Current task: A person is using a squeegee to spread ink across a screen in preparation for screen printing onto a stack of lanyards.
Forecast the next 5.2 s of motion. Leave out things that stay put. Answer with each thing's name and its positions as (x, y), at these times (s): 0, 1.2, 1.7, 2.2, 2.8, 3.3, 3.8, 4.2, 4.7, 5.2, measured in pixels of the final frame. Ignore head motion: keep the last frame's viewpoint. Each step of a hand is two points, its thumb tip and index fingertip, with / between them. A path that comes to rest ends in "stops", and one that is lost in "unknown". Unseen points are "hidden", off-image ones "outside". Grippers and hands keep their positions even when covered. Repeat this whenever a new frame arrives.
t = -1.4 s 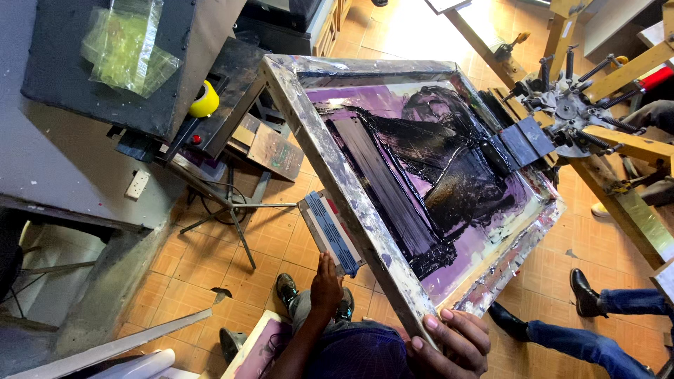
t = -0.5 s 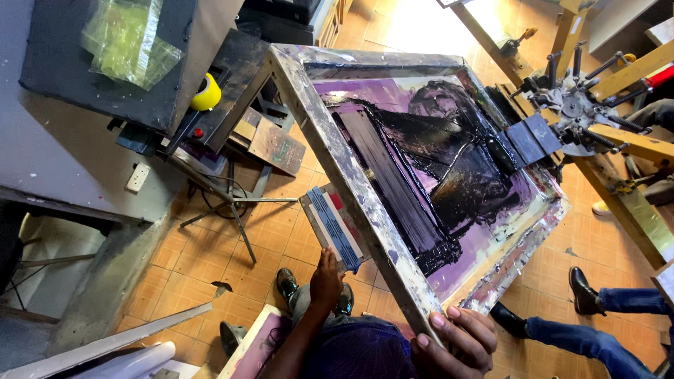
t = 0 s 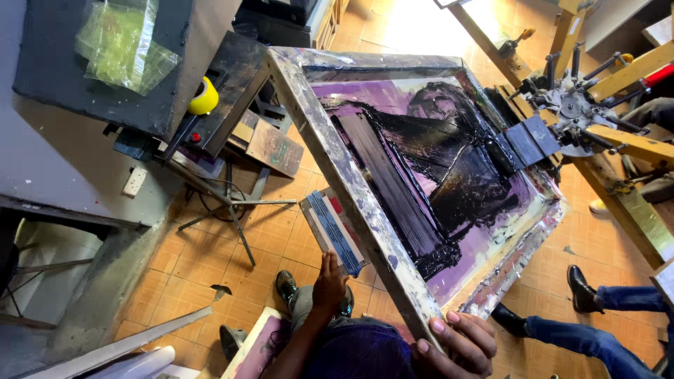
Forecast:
ink-stained purple printing screen frame: (423, 177) (421, 179) (419, 182) (414, 173) (419, 180) (415, 181) (384, 202) (381, 206) (375, 210) (376, 205)
small ink-covered squeegee: (527, 143) (527, 143) (527, 143) (527, 143) (527, 143) (527, 143) (527, 143) (527, 143) (448, 186) (357, 223)
platen with blue lanyards: (336, 231) outside stops
platen with blue lanyards: (667, 282) (667, 282) (667, 282) (358, 267) (346, 247) (342, 244) hidden hidden hidden hidden
left hand: (348, 277)/(333, 252) (326, 247)/(327, 251) (376, 308)/(372, 315) (348, 239)/(326, 227) (329, 214)/(301, 203) (321, 201)/(316, 215) (299, 251)/(320, 269) (323, 279)/(333, 291) (325, 270)/(328, 282) (323, 269)/(325, 281)
right hand: (420, 343)/(423, 343) (418, 339)/(422, 345) (414, 341)/(417, 339) (419, 347)/(422, 344) (425, 349)/(431, 354) (405, 343)/(414, 344) (354, 326)/(347, 331) (346, 325)/(348, 317) (450, 170)/(476, 168) (376, 216)/(383, 219)

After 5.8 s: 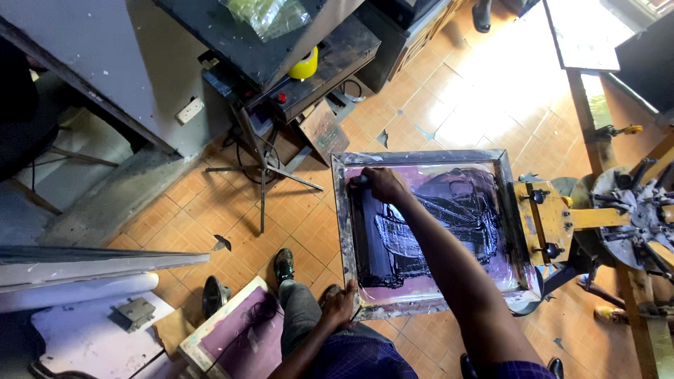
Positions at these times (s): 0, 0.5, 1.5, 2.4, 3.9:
ink-stained purple printing screen frame: (430, 234) (426, 228) (425, 230) (424, 228) (532, 232)
small ink-covered squeegee: (361, 185) (369, 256) (372, 250) (498, 240) (630, 233)
left hand: (354, 280)/(349, 300) (352, 293)/(352, 275) (349, 293)/(346, 280) (360, 285)/(355, 297) (375, 279)/(367, 264)
right hand: (374, 182)/(365, 179) (385, 264)/(370, 261) (376, 254)/(365, 249) (506, 236)/(512, 224) outside/(470, 365)

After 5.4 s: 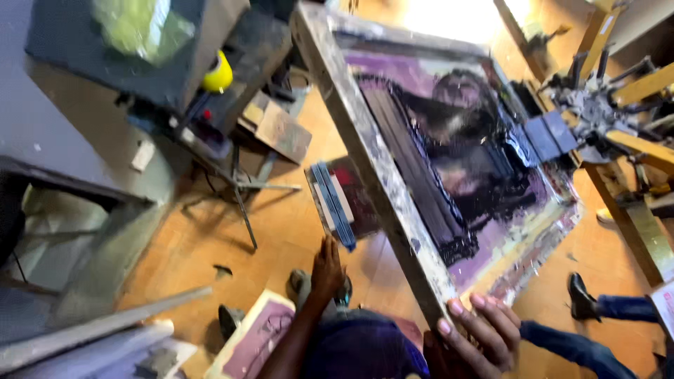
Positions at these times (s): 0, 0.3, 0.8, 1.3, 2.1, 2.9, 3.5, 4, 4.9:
ink-stained purple printing screen frame: (442, 158) (442, 156) (438, 156) (432, 159) (433, 160) (433, 162) (434, 167) (430, 166) (424, 164)
left hand: (346, 265)/(333, 237) (348, 268)/(335, 240) (335, 259)/(337, 244) (331, 259)/(336, 243) (329, 258)/(330, 237) (335, 258)/(332, 233) (337, 259)/(332, 234) (336, 256)/(332, 232) (340, 255)/(333, 233)
right hand: (428, 332)/(442, 326) (422, 332)/(436, 322) (420, 321)/(422, 322) (417, 317)/(418, 314) (424, 321)/(420, 316) (418, 315)/(419, 311) (412, 319)/(411, 315) (410, 319)/(410, 314) (400, 304)/(396, 305)

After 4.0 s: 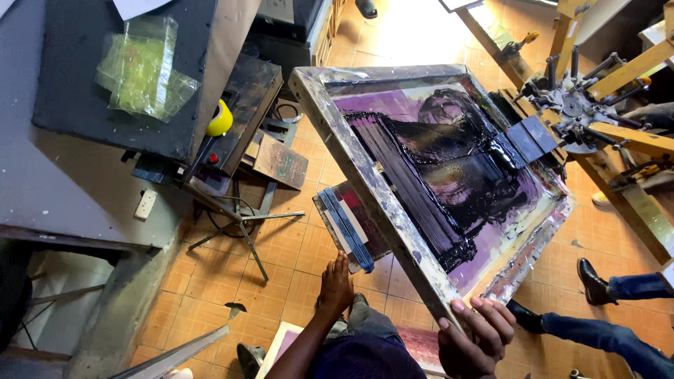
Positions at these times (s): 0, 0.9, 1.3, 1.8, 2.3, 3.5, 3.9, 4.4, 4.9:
ink-stained purple printing screen frame: (437, 181) (432, 180) (433, 178) (434, 181) (433, 179) (438, 178) (436, 176) (432, 176) (415, 180)
platen with blue lanyards: (351, 224) (351, 224) (351, 224) (350, 226) (340, 202) (408, 28) stops
platen with blue lanyards: (669, 276) (669, 276) (669, 276) (669, 276) (669, 276) (669, 276) (669, 276) (385, 269) (354, 244)
left hand: (352, 278)/(346, 255) (356, 276)/(346, 256) (356, 274)/(345, 254) (357, 272)/(344, 251) (338, 245)/(328, 222) (350, 257)/(345, 268) (373, 281)/(366, 293) (357, 258)/(337, 239) (339, 227)/(318, 207)
right hand: (444, 328)/(443, 323) (432, 314)/(429, 317) (441, 321)/(439, 321) (441, 326)/(437, 325) (440, 320)/(440, 322) (437, 326)/(444, 325) (442, 322)/(442, 324) (450, 340)/(445, 326) (401, 331)/(402, 324)

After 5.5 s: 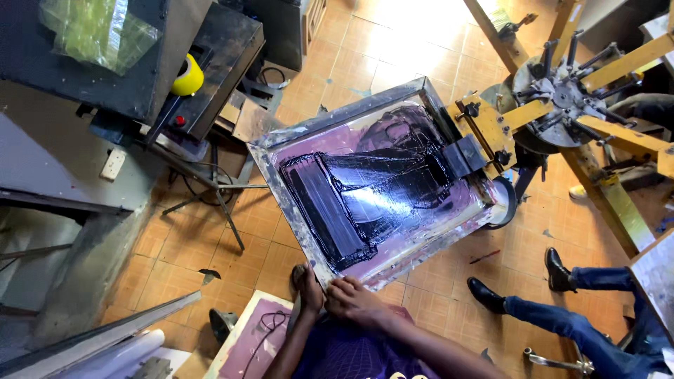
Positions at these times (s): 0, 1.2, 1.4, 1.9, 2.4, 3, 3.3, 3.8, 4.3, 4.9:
small ink-covered squeegee: (459, 159) (318, 225) (280, 195) (285, 232) (288, 218) (297, 244) (325, 267) (434, 166) (433, 170) (534, 141)
left hand: (304, 263)/(311, 280) (316, 261)/(316, 268) (317, 262)/(318, 270) (311, 259)/(315, 272) (313, 259)/(315, 272) (312, 254)/(316, 264) (310, 252)/(313, 261) (324, 276)/(328, 276) (318, 272)/(327, 286) (314, 270)/(319, 270)
right hand: (336, 311)/(323, 300) (334, 218)/(335, 211) (304, 186)/(294, 184) (316, 223)/(307, 220) (311, 204)/(314, 206) (328, 242)/(315, 238) (358, 258)/(350, 251) (442, 163)/(446, 153) (431, 164)/(436, 152) (345, 296)/(342, 294)

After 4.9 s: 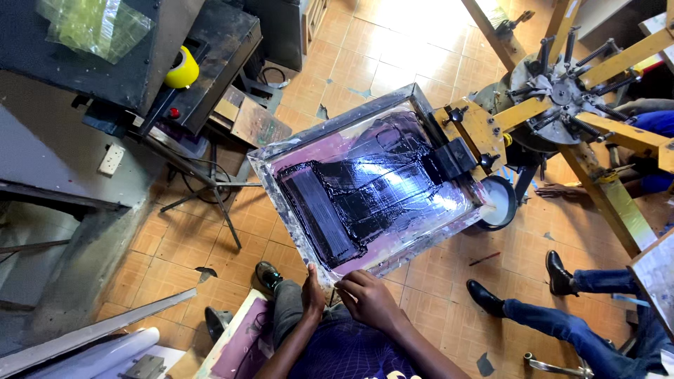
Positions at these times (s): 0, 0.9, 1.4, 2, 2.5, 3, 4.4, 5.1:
ink-stained purple printing screen frame: (365, 187) (367, 185) (405, 163) (418, 152) stops
left hand: (310, 265)/(316, 267) (314, 269)/(328, 283) (344, 258)/(335, 273) (334, 255)/(322, 233) stops
right hand: (339, 289)/(336, 287) (347, 297)/(342, 297) (393, 322)/(383, 308) (429, 317)/(421, 321) (428, 324)/(424, 320) stops

